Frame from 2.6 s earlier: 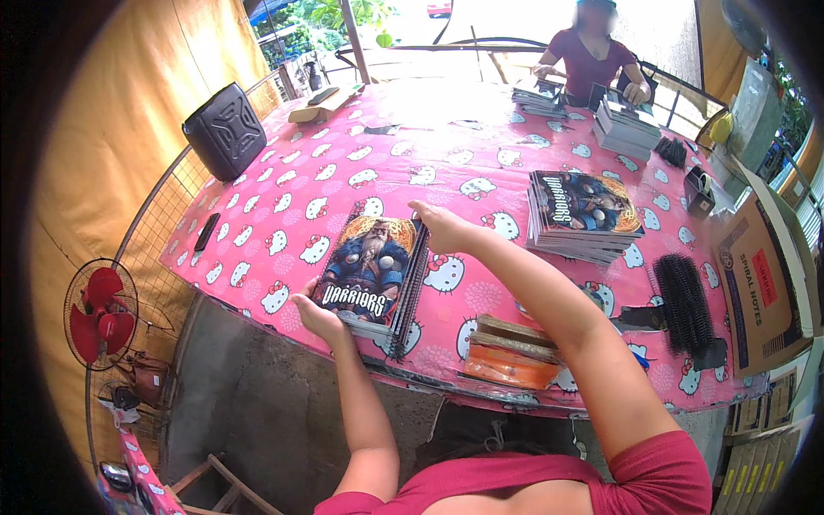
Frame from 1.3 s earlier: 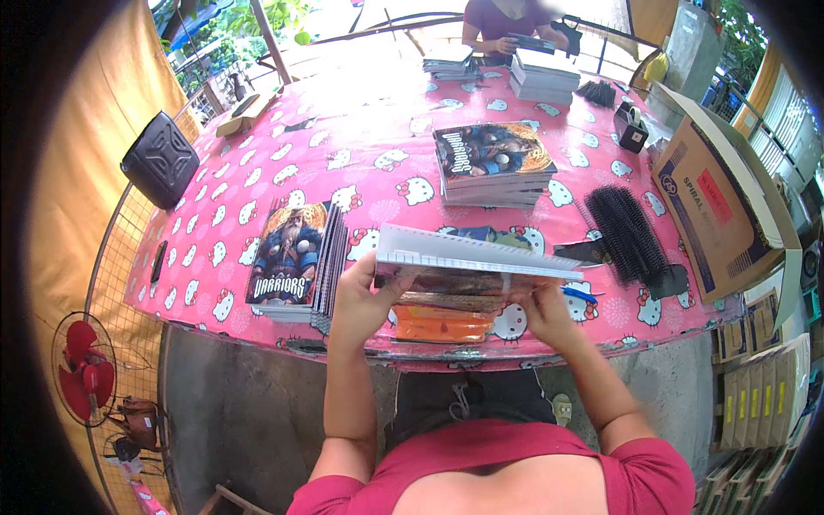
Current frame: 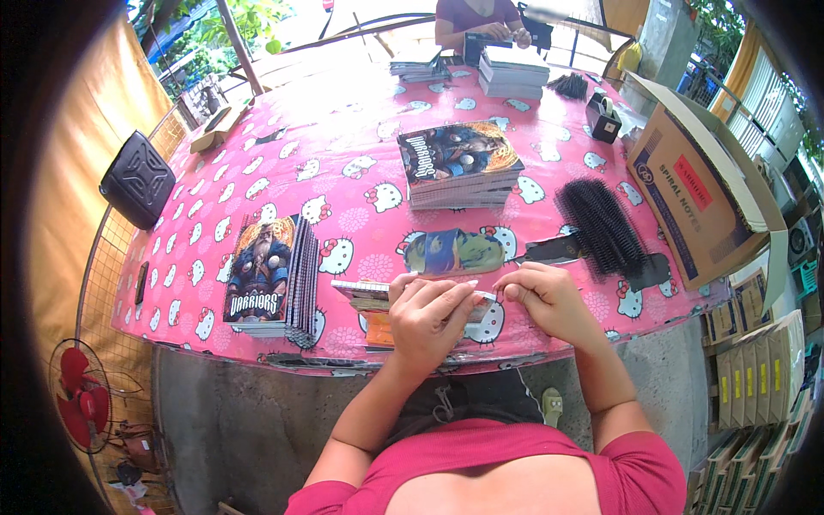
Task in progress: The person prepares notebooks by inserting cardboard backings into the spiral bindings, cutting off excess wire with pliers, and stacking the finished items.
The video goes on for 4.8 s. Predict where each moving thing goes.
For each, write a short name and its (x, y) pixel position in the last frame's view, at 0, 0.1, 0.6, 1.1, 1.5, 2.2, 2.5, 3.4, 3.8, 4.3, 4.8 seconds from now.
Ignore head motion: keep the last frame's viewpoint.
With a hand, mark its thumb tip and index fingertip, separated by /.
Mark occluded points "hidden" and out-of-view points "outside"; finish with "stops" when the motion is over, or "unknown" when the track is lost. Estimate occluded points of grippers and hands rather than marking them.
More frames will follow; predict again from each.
Warriors notebook: (409, 296) (411, 295) (413, 293) (414, 295) (415, 294) (417, 296) (417, 298) (432, 288) (428, 283) (440, 281) (444, 280)
blue and green slipper: (453, 251) (453, 251) (453, 251) (453, 251) (453, 251) (484, 222) (551, 254) (448, 227) (400, 231) (440, 250) (440, 250)
black spiral binding coil: (530, 291) (529, 290) (526, 292) (498, 292) (484, 294) (453, 291) (453, 291) (453, 291) (435, 280) (443, 276) (451, 273)
left hand: (474, 297)/(466, 288) (473, 293)/(467, 282) (475, 298)/(466, 284) (463, 300)/(452, 287) (465, 300)/(454, 289) (452, 302)/(431, 289) (452, 303)/(429, 296) (392, 291)/(358, 266) (365, 290)/(347, 267) (362, 281)/(356, 260) (369, 288)/(359, 265)
right hand: (505, 299)/(501, 288) (503, 297)/(499, 288) (501, 290)/(496, 277) (486, 298)/(492, 282) (484, 294)/(489, 285) (490, 249)/(492, 231) (518, 276)/(509, 248) (451, 254)/(439, 233) (433, 250)/(421, 226) (512, 279)/(516, 251) (354, 298)/(367, 224)

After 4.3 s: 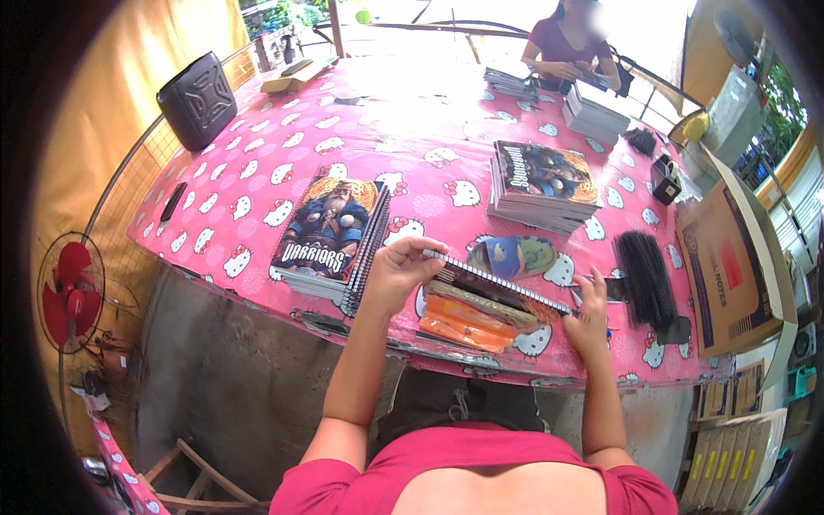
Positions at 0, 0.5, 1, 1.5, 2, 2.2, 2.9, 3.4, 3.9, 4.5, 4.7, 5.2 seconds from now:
Warriors notebook: (497, 287) (508, 287) (493, 289) (508, 290) (472, 277) (468, 278) (367, 175) (323, 227) (327, 227) (349, 221) stops
Warriors notebook: (546, 173) (546, 173) (546, 173) (546, 173) (546, 173) (546, 173) (546, 173) (546, 173) (543, 174) (524, 262) (504, 290) (484, 294)
blue-handled pliers: (583, 328) (583, 328) (583, 328) (583, 328) (586, 325) (551, 363) (580, 323) (623, 327) stops
black spiral binding coil: (505, 283) (525, 282) (494, 280) (519, 280) (523, 289) (516, 291) (363, 144) (363, 237) (365, 239) (375, 233) stops
left hand: (439, 266)/(438, 243) (444, 274)/(440, 249) (439, 274)/(439, 252) (458, 254)/(451, 246) (512, 328)/(504, 316) (509, 333)/(498, 327) (267, 171)/(246, 173) (370, 177)/(370, 166) (383, 177)/(375, 184) (472, 264)/(467, 234) (459, 282)/(456, 244) (465, 289)/(408, 233)
right hand: (564, 303)/(575, 279) (431, 279)/(469, 213) (441, 301)/(467, 272) (598, 307)/(620, 290) (568, 334)/(582, 313) (530, 375)/(544, 342) (572, 329)/(585, 312) (596, 256)/(607, 241) (576, 180)/(583, 192) (560, 306)/(568, 277) (528, 333)/(536, 307) (617, 265)/(626, 261)

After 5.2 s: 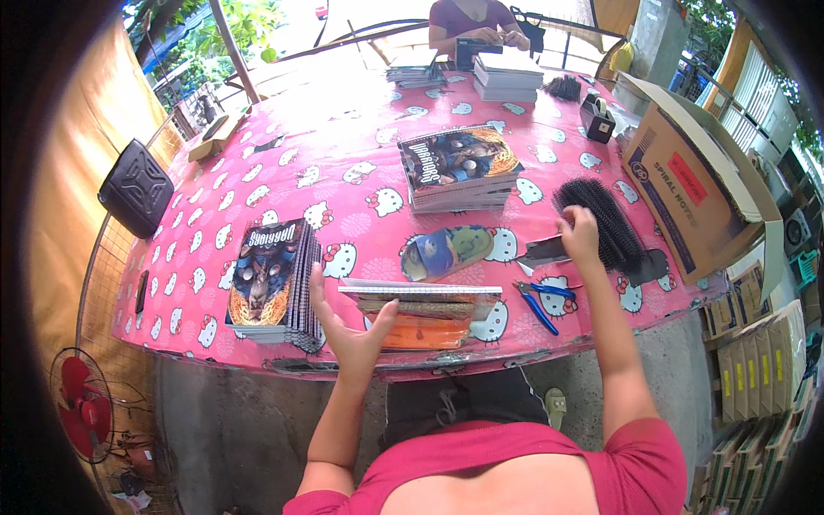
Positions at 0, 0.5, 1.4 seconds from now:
black spiral binding coil: hidden (583, 221) (532, 281)
left hand: (391, 301)/(319, 268) (471, 295)/(459, 260) (472, 295)/(462, 285)
right hand: (557, 220)/(566, 213) (566, 222)/(568, 217) (513, 290)/(508, 279)

